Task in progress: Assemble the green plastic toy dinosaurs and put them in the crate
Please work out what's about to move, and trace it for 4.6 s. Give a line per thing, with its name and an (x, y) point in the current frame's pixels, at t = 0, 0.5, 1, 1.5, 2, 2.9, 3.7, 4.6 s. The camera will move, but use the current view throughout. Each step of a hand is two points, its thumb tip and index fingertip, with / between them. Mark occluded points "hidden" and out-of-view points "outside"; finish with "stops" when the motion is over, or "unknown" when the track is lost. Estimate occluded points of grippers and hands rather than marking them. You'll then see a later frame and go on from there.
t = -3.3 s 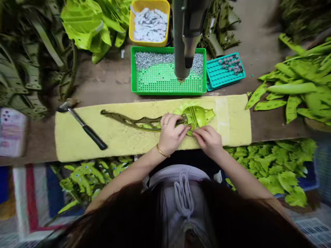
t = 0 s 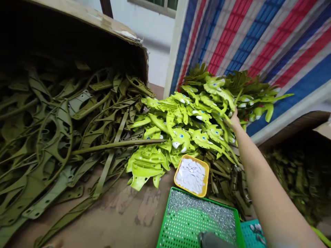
green dinosaur shell with blue eye: (220, 90) (300, 148) hidden hidden outside outside outside outside
right hand: (222, 121)/(236, 110) (305, 169)/(288, 159) unknown

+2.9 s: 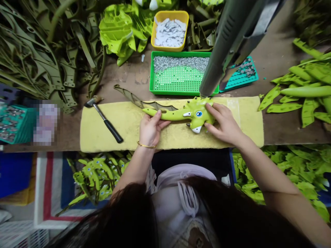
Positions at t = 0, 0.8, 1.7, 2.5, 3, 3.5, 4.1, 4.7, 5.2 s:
olive plastic bow limb: (151, 105) (133, 120) (154, 112) (152, 114) (143, 118) (156, 117) (157, 114) stops
green dinosaur shell with blue eye: (197, 112) (191, 112) (194, 118) (200, 116) (201, 116) (208, 121) stops
olive plastic bow limb with grip: hidden hidden hidden hidden outside outside (317, 101) (313, 97) (311, 96)
left hand: (161, 110)/(158, 112) (178, 122)/(180, 114) (143, 124)/(158, 120) (204, 119)/(199, 102) (204, 123)/(208, 99) (206, 129)/(207, 116) (209, 129)/(207, 112) stops
right hand: (207, 124)/(208, 104) (211, 126)/(205, 113) (304, 19)/outside (278, 41)/(290, 39) outside unknown

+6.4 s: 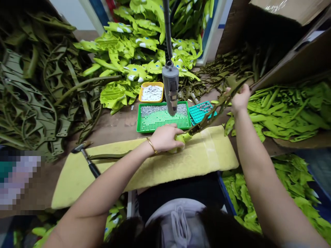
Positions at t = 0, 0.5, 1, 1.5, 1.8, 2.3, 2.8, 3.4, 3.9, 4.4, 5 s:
olive plastic bow limb: (118, 156) (111, 163) (115, 166) (137, 159) (134, 155) (140, 147) (144, 158) stops
green dinosaur shell with blue eye: (179, 140) (178, 139) (177, 144) (180, 154) (178, 155) (175, 152) (162, 155) stops
olive plastic bow limb with grip: (220, 105) (215, 106) (214, 114) (231, 136) (237, 124) (216, 121) (217, 122) (215, 122) (213, 124) (212, 123) (216, 124)
small green leaf-shaped cover: hidden hidden hidden hidden hidden (232, 123) (219, 136) (215, 127) (212, 129) stops
left hand: (185, 144)/(183, 135) (185, 142)/(182, 133) (186, 147)/(184, 137) (195, 160)/(184, 150) (192, 155)/(186, 142) (194, 143)/(195, 131) (204, 138)/(201, 133) (204, 141)/(202, 124) (200, 143)/(202, 125) (198, 146)/(200, 128) (199, 148)/(197, 131)
right hand: (230, 87)/(236, 81) (188, 140)/(188, 133) (188, 140)/(202, 124) (183, 152)/(186, 151) (199, 144)/(196, 140) (227, 128)/(231, 129) (215, 141)/(216, 134) (225, 121)/(215, 116) (219, 122)/(213, 118) (200, 140)/(199, 137) (205, 139)/(204, 135)

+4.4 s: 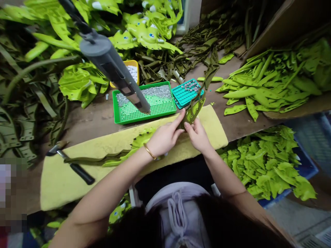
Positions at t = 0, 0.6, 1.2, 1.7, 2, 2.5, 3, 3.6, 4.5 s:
olive plastic bow limb with grip: (197, 103) (201, 104) (196, 113) (187, 120) (186, 122) (190, 114) (190, 114) (190, 113) (195, 113)
small green leaf-shaped cover: (196, 109) (198, 111) (194, 117) (187, 121) (186, 122) hidden hidden hidden hidden
small green leaf-shaped cover: hidden hidden hidden (260, 96) (239, 100) (179, 134) (181, 130) (187, 123) (192, 123)
left hand: (182, 130)/(184, 110) (185, 133)/(182, 114) (186, 132)/(184, 126) (178, 135)/(177, 132) (181, 136)/(180, 133) (183, 130)/(180, 133) (182, 137)/(180, 135) (182, 137)/(179, 133) (193, 134)/(181, 132)
right hand: (184, 123)/(185, 121) (190, 122)/(189, 118) (262, 93)/(264, 87) (257, 97)/(256, 107) (238, 102)/(228, 104) (180, 138)/(176, 128) (179, 136)/(173, 128) (183, 127)/(185, 130) (203, 113)/(199, 126)

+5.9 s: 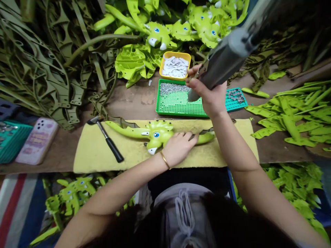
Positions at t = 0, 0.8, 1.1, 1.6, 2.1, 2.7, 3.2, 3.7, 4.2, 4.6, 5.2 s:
olive plastic bow limb: (126, 124) (116, 121) (119, 122) (120, 122) (118, 118) stops
green dinosaur shell with blue eye: (158, 134) (148, 129) (149, 131) (155, 131) (151, 126) (148, 123) (149, 126) (148, 125) (147, 123) (148, 125) (149, 124)
olive plastic bow limb with grip: (205, 132) (195, 127) (198, 127) (199, 126) (199, 124) (186, 131) (197, 124) (186, 131) stops
small green leaf-shaped cover: (205, 138) (195, 133) (200, 132) (199, 133) (200, 130) (192, 130) (197, 129) (192, 131) stops
gray electric screwdriver: (220, 65) (211, 75) (245, 75) (255, 126) (243, 88) (201, 86) (236, 129) (227, 104) (205, 88) (211, 86) (219, 112)
left hand: (191, 142)/(197, 134) (186, 141)/(189, 132) (185, 140)/(188, 133) (186, 140)/(188, 134) (187, 138)/(186, 131) (182, 135)/(181, 130) stops
right hand: (189, 79)/(188, 71) (187, 81)/(185, 77) (213, 84)/(216, 74) (226, 125)/(232, 118) (211, 98)/(216, 86) (180, 93)/(185, 87) (204, 131)/(213, 118) (203, 105)/(208, 93) (184, 94)/(190, 88) (189, 91)/(196, 83) (193, 121)/(198, 107)

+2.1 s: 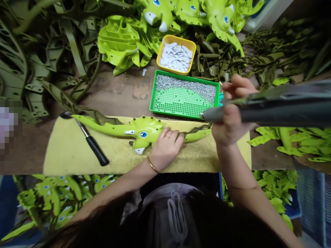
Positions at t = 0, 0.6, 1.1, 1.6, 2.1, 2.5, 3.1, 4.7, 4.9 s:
olive plastic bow limb: (101, 118) (96, 113) (99, 120) (97, 117) (95, 113) (93, 116) (98, 116) (90, 114) (86, 115)
olive plastic bow limb with grip: (198, 129) (183, 136) (196, 130) (183, 137) (183, 136) (184, 137) (183, 136) (170, 137) (166, 138)
small green leaf-shaped cover: (198, 136) (190, 136) (196, 135) (191, 138) (189, 137) (191, 138) (189, 138) hidden hidden
gray electric screwdriver: (272, 109) (212, 93) (253, 159) (249, 128) (216, 96) (226, 96) (232, 130) (210, 137) (210, 113)
left hand: (184, 144)/(183, 136) (178, 140)/(178, 134) (179, 140)/(179, 135) (178, 140)/(179, 135) (178, 140)/(179, 134) (179, 141)/(179, 135) (178, 141)/(179, 134) (156, 141)/(157, 138) (156, 143)/(155, 138)
right hand: (222, 112)/(231, 97) (182, 96)/(189, 89) (208, 148)/(221, 134) (213, 118)/(220, 104) (187, 98)/(195, 91) (195, 97)/(204, 87) (195, 132)/(202, 117) (169, 144)/(175, 120) unknown

